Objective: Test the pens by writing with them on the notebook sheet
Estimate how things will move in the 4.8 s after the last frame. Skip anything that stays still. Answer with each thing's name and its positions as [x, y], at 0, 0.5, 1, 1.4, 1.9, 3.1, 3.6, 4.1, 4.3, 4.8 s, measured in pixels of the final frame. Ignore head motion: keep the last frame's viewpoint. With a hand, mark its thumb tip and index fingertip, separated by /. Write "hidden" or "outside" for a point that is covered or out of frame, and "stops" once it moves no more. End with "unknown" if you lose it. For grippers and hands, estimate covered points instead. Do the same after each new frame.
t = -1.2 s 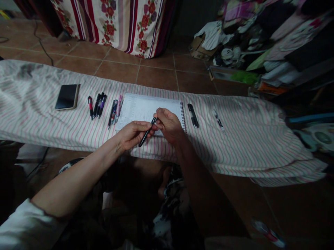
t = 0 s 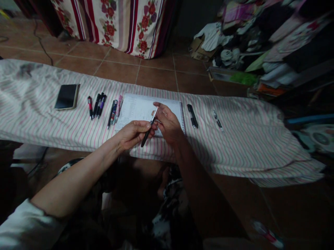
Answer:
orange and silver pen piece: [156, 112] [156, 115] [158, 120] [159, 117] [160, 120] [158, 120] [158, 122] [157, 122] [157, 120] [157, 119]
left hand: [154, 128]/[155, 128] [152, 130]/[154, 130] [153, 130]/[154, 133] [153, 127]/[153, 128] [152, 127]/[152, 133] stops
right hand: [157, 110]/[154, 107] [153, 113]/[154, 114] [154, 114]/[153, 117] [157, 116]/[157, 111] [157, 116]/[160, 115] [157, 118]/[159, 120] [157, 119]/[158, 120] [158, 118]/[160, 120] [159, 120]/[158, 113] [159, 120]/[158, 112]

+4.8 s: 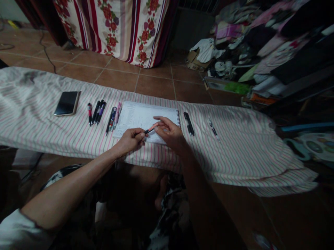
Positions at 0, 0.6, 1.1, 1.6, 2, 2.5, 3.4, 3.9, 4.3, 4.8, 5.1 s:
orange and silver pen piece: [154, 126] [154, 126] [155, 126] [155, 127] [156, 125] [154, 125] [175, 126] [161, 129] [159, 134] [157, 132] [159, 131]
left hand: [148, 135]/[147, 140] [148, 135]/[147, 140] [147, 135]/[148, 140] [148, 135]/[149, 139] [149, 135]/[150, 138] [150, 133]/[150, 133] [151, 132]/[152, 134] [149, 132]/[150, 128] [149, 130]/[146, 126] [148, 127]/[143, 125] [148, 126]/[144, 123]
right hand: [155, 128]/[154, 120] [154, 126]/[156, 116] [157, 127]/[154, 122] [156, 125]/[157, 121] [159, 124]/[157, 117] [156, 125]/[156, 117] [173, 120]/[170, 114] [154, 128]/[149, 126] [153, 129]/[144, 127] [149, 128]/[144, 126] [151, 126]/[146, 125]

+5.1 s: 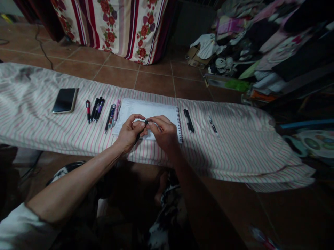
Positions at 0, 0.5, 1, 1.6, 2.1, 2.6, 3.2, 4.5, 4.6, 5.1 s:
orange and silver pen piece: [159, 128] [162, 128] [160, 128] [159, 128] [160, 128] [158, 127] [162, 126] [154, 120] [155, 119] [157, 119]
right hand: [151, 123]/[146, 122] [153, 124]/[148, 122] [152, 124]/[146, 122] [152, 124]/[146, 123] [152, 124]/[146, 122] [150, 125]/[145, 123] [161, 120]/[156, 116] [157, 118]/[157, 114] stops

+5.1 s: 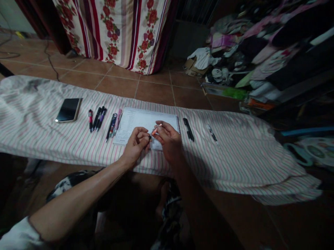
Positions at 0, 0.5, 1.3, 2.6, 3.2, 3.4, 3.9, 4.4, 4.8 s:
black pen: [144, 142] [145, 143] [144, 142] hidden [144, 128] [143, 129] [143, 129] [141, 130] [140, 129]
orange and silver pen piece: [156, 129] [158, 130] [161, 130] hidden [166, 130] [165, 131] [164, 132] stops
left hand: [151, 137]/[147, 133] [152, 137]/[152, 135] [153, 142]/[155, 141] [148, 135]/[152, 135] [146, 127]/[147, 128] [145, 128]/[147, 129] [144, 129]/[145, 130] stops
right hand: [157, 127]/[157, 124] [159, 127]/[158, 123] [164, 125]/[163, 122] unknown

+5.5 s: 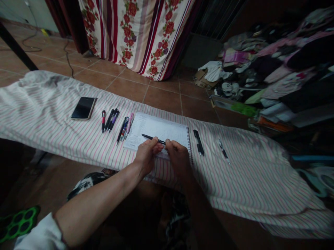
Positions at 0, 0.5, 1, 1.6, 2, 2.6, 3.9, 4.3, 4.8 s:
right hand: [167, 140]/[167, 152] [165, 142]/[165, 140] [166, 141]/[167, 150] [164, 142]/[165, 141] [166, 142]/[167, 140] [165, 142]/[166, 147] [164, 147]/[163, 142] [164, 146]/[162, 142] [170, 141]/[167, 140]

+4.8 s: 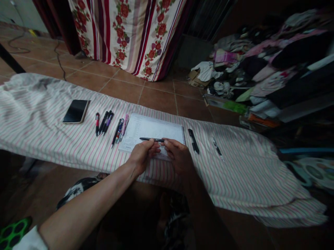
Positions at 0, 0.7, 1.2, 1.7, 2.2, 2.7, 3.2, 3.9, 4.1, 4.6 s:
black pen: [152, 140] [153, 146] [154, 148] [154, 150] [155, 150] [155, 149] [160, 151] stops
left hand: [155, 139]/[158, 144] [154, 149]/[161, 143] [154, 152]/[163, 144] [155, 153]/[163, 143] [157, 151]/[162, 144] [160, 149]/[160, 142] [163, 152]/[165, 145] [164, 151]/[164, 144] [162, 151]/[164, 144] [160, 153]/[164, 146]
right hand: [165, 142]/[162, 140] [164, 145]/[161, 148] [163, 146]/[164, 143] stops

